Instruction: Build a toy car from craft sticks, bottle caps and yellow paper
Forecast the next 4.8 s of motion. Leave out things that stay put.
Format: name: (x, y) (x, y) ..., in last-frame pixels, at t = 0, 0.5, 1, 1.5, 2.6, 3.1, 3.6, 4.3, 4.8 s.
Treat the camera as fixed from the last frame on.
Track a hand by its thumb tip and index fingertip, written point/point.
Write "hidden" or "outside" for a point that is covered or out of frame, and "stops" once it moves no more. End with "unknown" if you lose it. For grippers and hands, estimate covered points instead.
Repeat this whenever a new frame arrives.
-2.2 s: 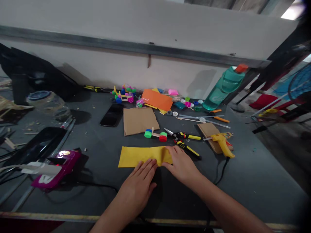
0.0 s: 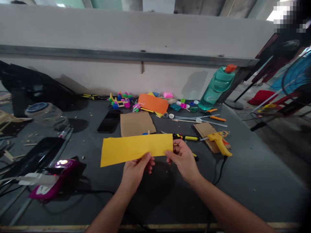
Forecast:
yellow paper strip: (138, 148) (134, 147) (126, 151) (128, 150) (139, 140) (113, 142) (141, 125) (177, 128) (161, 127)
left hand: (152, 153)/(152, 158) (148, 153)/(149, 159) (146, 154)/(146, 159) (148, 154)/(148, 160) (137, 153)/(140, 152) (133, 151)/(132, 155) (150, 144)/(148, 153) (160, 147)/(162, 144) (158, 147)/(161, 140)
right hand: (166, 151)/(170, 145) (168, 148)/(169, 143) (165, 152)/(168, 145) (164, 151)/(160, 148) (162, 152)/(163, 156) (173, 146)/(174, 153) (159, 141)/(161, 144) (163, 149)/(161, 151) (168, 148)/(164, 145)

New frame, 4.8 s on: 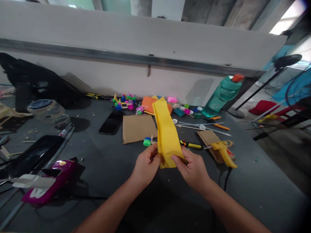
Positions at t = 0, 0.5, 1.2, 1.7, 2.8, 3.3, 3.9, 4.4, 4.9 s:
yellow paper strip: (167, 133) (167, 138) (148, 120) (132, 115) (139, 118) (144, 118) stops
yellow and black snips: (187, 145) (187, 145) (187, 145) (186, 143) (161, 179) (160, 177) (161, 173) stops
left hand: (163, 154)/(166, 147) (162, 148)/(162, 153) (146, 140)/(145, 143) (135, 134)/(133, 137) (140, 138)/(138, 145) (143, 139)/(141, 147) (144, 141)/(143, 149) stops
right hand: (173, 156)/(169, 152) (178, 152)/(174, 148) (182, 152)/(186, 137) (185, 152)/(187, 143) (160, 187)/(158, 183) (160, 186)/(158, 182) (161, 185)/(159, 180) stops

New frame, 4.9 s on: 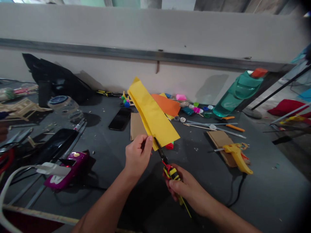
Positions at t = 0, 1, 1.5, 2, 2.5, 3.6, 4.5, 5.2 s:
yellow paper strip: (153, 115) (148, 121) (156, 117) (136, 109) (143, 117) (146, 119) (147, 121) (150, 123)
left hand: (151, 138)/(150, 147) (152, 139)/(152, 145) (153, 138)/(149, 137) (154, 136)/(153, 133) (150, 134)/(148, 132) (149, 135)/(149, 136) (149, 136)/(148, 138) (150, 137)/(151, 137)

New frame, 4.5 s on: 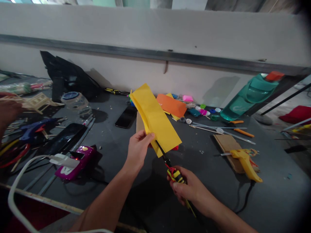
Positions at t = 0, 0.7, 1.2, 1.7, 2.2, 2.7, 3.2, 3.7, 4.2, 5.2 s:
yellow paper strip: (155, 120) (157, 122) (158, 124) (160, 126) (160, 126) (155, 128) (157, 129) (157, 129) (153, 126) (163, 129)
left hand: (156, 135)/(154, 137) (157, 136)/(157, 135) (154, 132)/(156, 135) (156, 134)/(157, 139) (157, 134)/(158, 138) (154, 133)/(150, 138) (155, 133)/(151, 139) (155, 134)/(150, 139) (151, 131)/(147, 137) (156, 135)/(153, 141)

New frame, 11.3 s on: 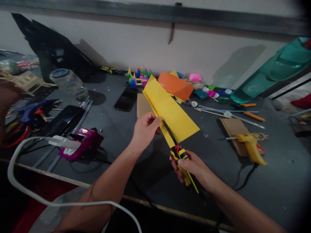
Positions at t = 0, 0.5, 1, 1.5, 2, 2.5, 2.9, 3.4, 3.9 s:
yellow paper strip: (169, 111) (172, 113) (172, 113) (172, 113) (172, 112) (145, 99) (156, 97) (174, 87) (206, 81)
yellow and black snips: (179, 154) (180, 154) (180, 154) (180, 154) (180, 154) (187, 145) (220, 127) (205, 127) (205, 126)
left hand: (162, 118)/(159, 124) (163, 119)/(160, 125) (164, 119)/(161, 125) (163, 119)/(161, 125) (164, 119)/(160, 125) (139, 105)/(139, 113) (148, 105)/(146, 111) (166, 85)/(161, 84) (195, 81)/(189, 80)
right hand: (175, 161)/(172, 159) (176, 161)/(172, 158) (176, 161)/(173, 159) (176, 161)/(172, 159) (175, 161)/(172, 159) (187, 154)/(178, 149) (214, 127)/(209, 125) (203, 133)/(214, 125) (202, 129)/(211, 120)

